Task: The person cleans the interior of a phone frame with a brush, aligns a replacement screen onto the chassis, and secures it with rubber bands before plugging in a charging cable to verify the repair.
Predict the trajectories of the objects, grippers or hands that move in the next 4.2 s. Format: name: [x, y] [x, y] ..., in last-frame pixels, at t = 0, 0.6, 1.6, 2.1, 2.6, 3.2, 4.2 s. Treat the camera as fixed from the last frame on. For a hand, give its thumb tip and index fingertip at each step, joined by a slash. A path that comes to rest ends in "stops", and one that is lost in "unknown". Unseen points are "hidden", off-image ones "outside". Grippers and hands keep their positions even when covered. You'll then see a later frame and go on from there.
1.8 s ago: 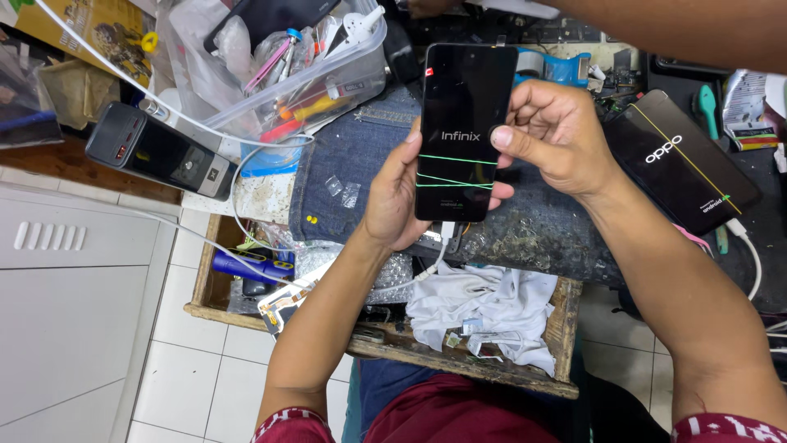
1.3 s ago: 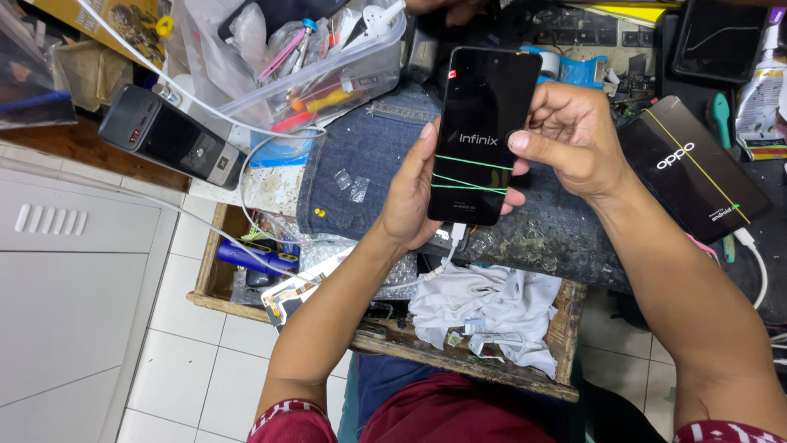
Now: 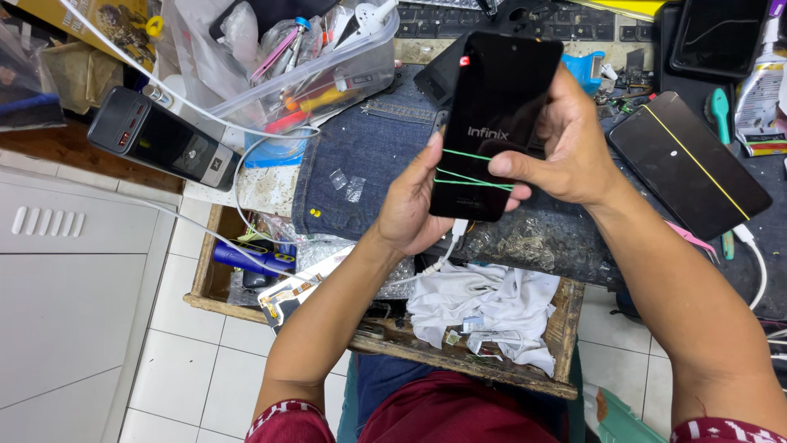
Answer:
black Infinix phone with green rubber bands: [494, 128] [518, 153] [461, 138] [463, 169] [464, 173] [469, 172] [463, 176]
left hand: [434, 131]/[506, 135] [462, 144]/[530, 154] [444, 141]/[456, 125] [453, 172]/[437, 139] [458, 177]/[433, 142] [449, 173]/[440, 160] [481, 172]/[476, 163]
right hand: [499, 155]/[507, 76] [580, 70]/[569, 45] [593, 81]/[583, 79] [536, 94]/[545, 92] [505, 128]/[503, 130] [488, 129]/[493, 133] [476, 153]/[483, 151]

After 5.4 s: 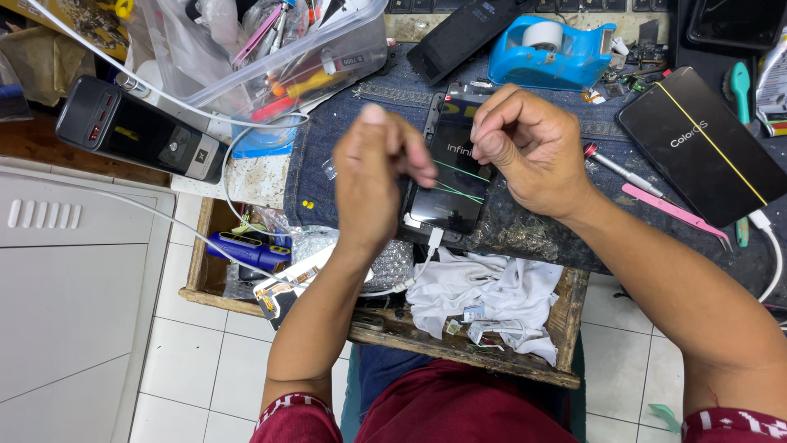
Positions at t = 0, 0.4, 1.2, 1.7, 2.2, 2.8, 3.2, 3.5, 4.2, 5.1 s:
left hand: [393, 116]/[411, 131] [474, 156]/[469, 145] [470, 158]/[470, 159] [471, 157]/[464, 150] [468, 163]/[461, 160] [469, 162]/[462, 152] [476, 168]/[467, 167] [472, 163]/[473, 166] [472, 167]/[464, 163] [468, 163]/[467, 159]
right hand: [483, 140]/[482, 138] [477, 139]/[484, 138] [480, 147]/[484, 147] [471, 142]/[485, 137] [464, 153]/[485, 145] [469, 142]/[483, 137] [470, 154]/[485, 147] [477, 152]/[487, 147] [470, 153]/[484, 146] [469, 145]/[482, 140]

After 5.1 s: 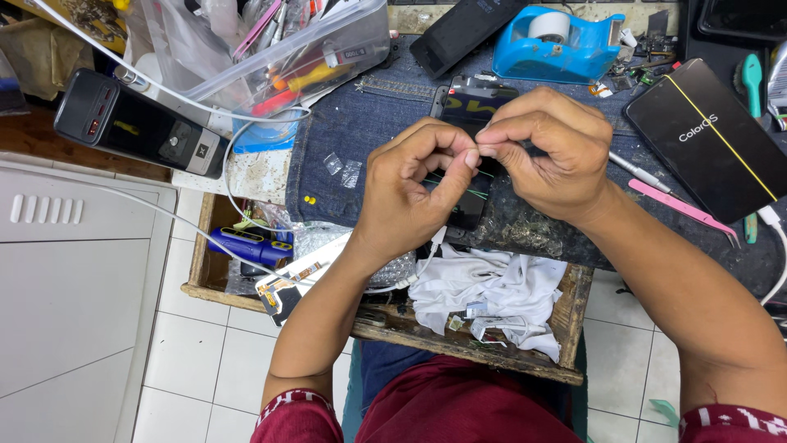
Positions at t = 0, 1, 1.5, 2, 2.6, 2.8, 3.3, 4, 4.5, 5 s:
left hand: [474, 156]/[473, 152] [477, 157]/[467, 149] [484, 163]/[478, 158] [455, 142]/[476, 150] [478, 158]/[474, 143] [479, 155]/[471, 146] [477, 157]/[471, 149] [462, 146]/[478, 145] [482, 161]/[477, 159] [471, 152]/[474, 148]

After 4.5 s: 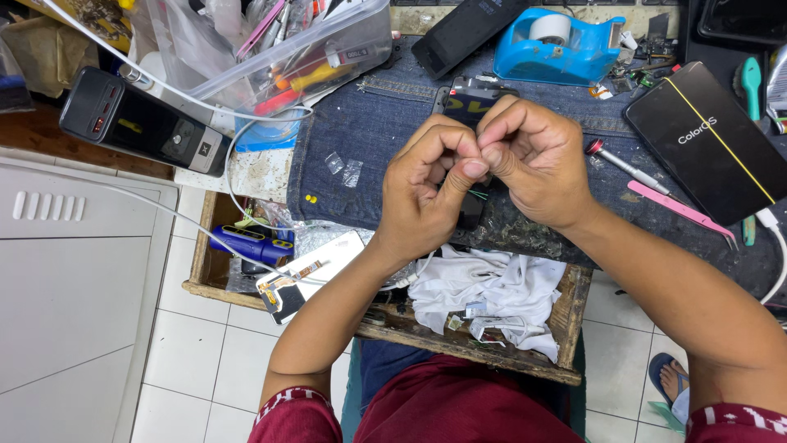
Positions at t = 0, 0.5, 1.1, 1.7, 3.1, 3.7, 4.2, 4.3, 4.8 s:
black Infinix phone with green rubber bands: [466, 160] [466, 160] [466, 160] [466, 160] [460, 125] [543, 134] [524, 138] [519, 146] [546, 141]
black Oppo phone with yellow rubber band: [710, 143] [710, 143] [710, 143] [710, 143] [710, 143] [710, 143] [730, 156] [724, 159] [695, 171]
left hand: [482, 161]/[478, 159] [472, 152]/[475, 148] [485, 295]/[471, 284] outside [388, 116]/[375, 90] [426, 97]/[514, 114] [414, 99]/[507, 117] [412, 100]/[506, 118] [417, 87]/[514, 98]
right hand: [486, 148]/[487, 145] [474, 147]/[487, 137] [555, 83]/[553, 62] [553, 85]/[546, 68] [464, 109]/[481, 52] [629, 112]/[675, 41] [758, 181]/[771, 162] [757, 180]/[764, 168] [705, 208]/[716, 199]

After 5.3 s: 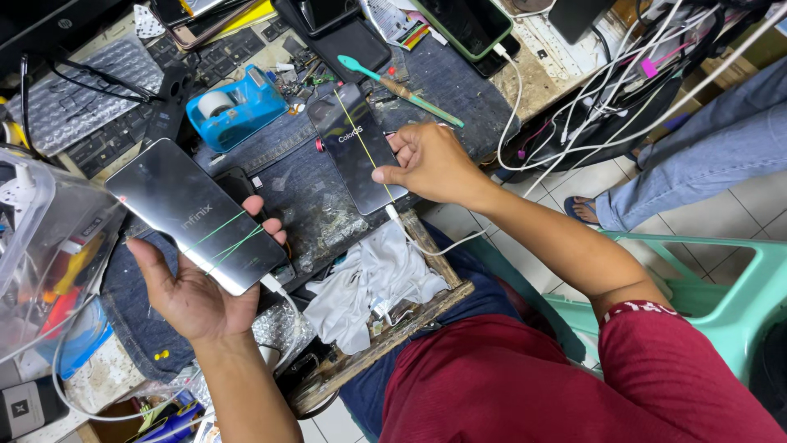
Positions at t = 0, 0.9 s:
left hand: [124, 251]/[211, 195] [136, 260]/[226, 208]
right hand: [378, 176]/[391, 153] [423, 81]/[423, 106]

